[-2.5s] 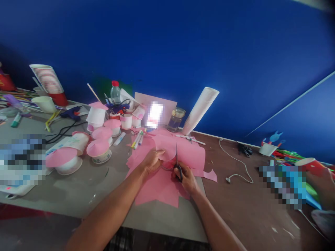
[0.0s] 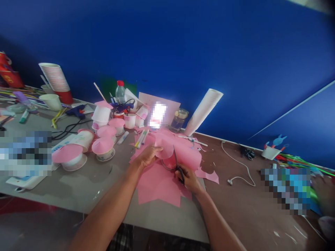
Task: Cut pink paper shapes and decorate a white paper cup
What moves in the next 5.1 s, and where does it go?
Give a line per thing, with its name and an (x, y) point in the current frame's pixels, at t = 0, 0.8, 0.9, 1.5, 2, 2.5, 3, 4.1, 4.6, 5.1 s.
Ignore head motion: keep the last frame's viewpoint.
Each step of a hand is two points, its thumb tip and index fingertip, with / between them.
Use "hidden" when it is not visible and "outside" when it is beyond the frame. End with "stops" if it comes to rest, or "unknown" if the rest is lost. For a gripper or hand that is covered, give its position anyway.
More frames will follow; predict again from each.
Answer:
black-handled scissors: (178, 169) (181, 170) (181, 169) (186, 162) (181, 162) stops
pink paper sheet: (186, 152) (190, 156) (192, 157) (202, 159) (195, 160) (197, 160) (198, 159) (198, 157) (193, 158) (194, 158)
pink paper circle: (164, 146) (168, 148) (168, 148) (180, 146) (173, 147) stops
left hand: (165, 149)/(164, 147) (169, 151)/(170, 148) (171, 152)/(172, 148) (177, 156)/(181, 150) (178, 153)/(174, 158) (176, 152)/(172, 157) (176, 152)/(173, 156) (176, 154)/(170, 159) stops
right hand: (175, 170)/(173, 168) (185, 172)/(175, 172) (182, 172)/(175, 173) (185, 163)/(181, 164) (178, 163)/(176, 164) (178, 164)/(175, 164) (177, 164)/(175, 161) (178, 164)/(177, 168) (177, 164)/(175, 166) (177, 165)/(175, 164)

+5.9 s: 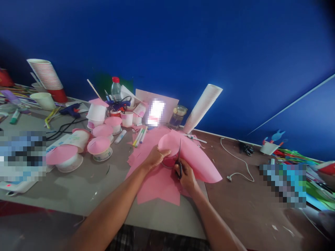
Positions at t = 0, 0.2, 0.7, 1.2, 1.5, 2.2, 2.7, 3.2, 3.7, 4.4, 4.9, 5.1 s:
pink paper sheet: (197, 158) (197, 159) (197, 161) (197, 162) (197, 162) (197, 163) (197, 164) (199, 158) (201, 152) (185, 141) (188, 144) (195, 149)
pink paper circle: (169, 145) (168, 145) (167, 145) (166, 145) (166, 145) (165, 145) (165, 145) (168, 145) (172, 144) (156, 136) (162, 139) (167, 143)
left hand: (172, 151)/(168, 153) (172, 151)/(167, 154) (171, 151)/(167, 153) (169, 151)/(162, 153) (168, 151)/(163, 153) (167, 151)/(163, 152) (165, 152)/(161, 152) unknown
right hand: (175, 163)/(174, 165) (175, 164)/(174, 166) (175, 165)/(173, 166) (174, 166)/(172, 164) (174, 167)/(172, 164) (173, 167)/(173, 165) (173, 168)/(172, 165) (173, 168)/(172, 165) (175, 165)/(174, 160) (174, 172)/(172, 167) (184, 169)/(173, 167) (184, 168)/(175, 164)

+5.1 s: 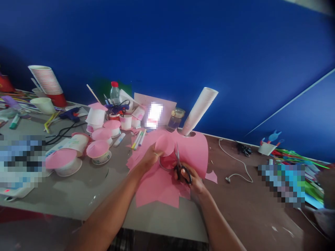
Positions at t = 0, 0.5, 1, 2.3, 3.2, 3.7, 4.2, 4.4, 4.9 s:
pink paper sheet: (192, 151) (200, 156) (206, 155) (200, 157) (202, 157) (199, 157) (197, 157) stops
pink paper circle: (165, 145) (170, 150) (172, 150) (170, 149) stops
left hand: (164, 153)/(161, 152) (168, 157)/(171, 155) (176, 159)/(178, 158) (176, 159)/(174, 164) (175, 158)/(173, 162) stops
right hand: (182, 170)/(173, 166) (182, 168)/(176, 166) (182, 166)/(177, 166) (179, 165)/(175, 168) stops

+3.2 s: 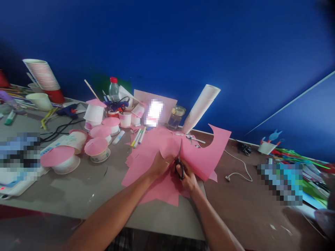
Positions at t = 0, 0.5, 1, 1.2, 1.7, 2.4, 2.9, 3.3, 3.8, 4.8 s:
pink paper sheet: (203, 156) (200, 156) (198, 156) (199, 156) (197, 157) (198, 158) (196, 159) (200, 157) stops
left hand: (175, 157)/(173, 160) (175, 158)/(173, 160) (175, 157)/(172, 161) (175, 157)/(170, 161) (174, 157)/(171, 159) (172, 159)/(169, 159) (170, 158)/(165, 160) (169, 157)/(164, 159) (169, 157)/(164, 159) (165, 155)/(160, 155)

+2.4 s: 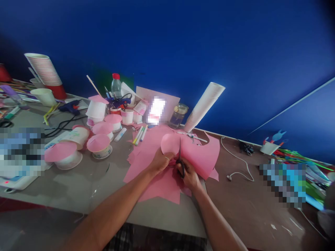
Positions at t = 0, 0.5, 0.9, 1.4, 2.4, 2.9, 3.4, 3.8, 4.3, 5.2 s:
left hand: (174, 157)/(171, 157) (172, 156)/(167, 158) (171, 155)/(167, 157) (172, 155)/(166, 157) (167, 153)/(162, 153) (168, 153)/(163, 153) (170, 156)/(166, 156) (169, 156)/(166, 156) (169, 156)/(163, 155) (167, 155)/(162, 154)

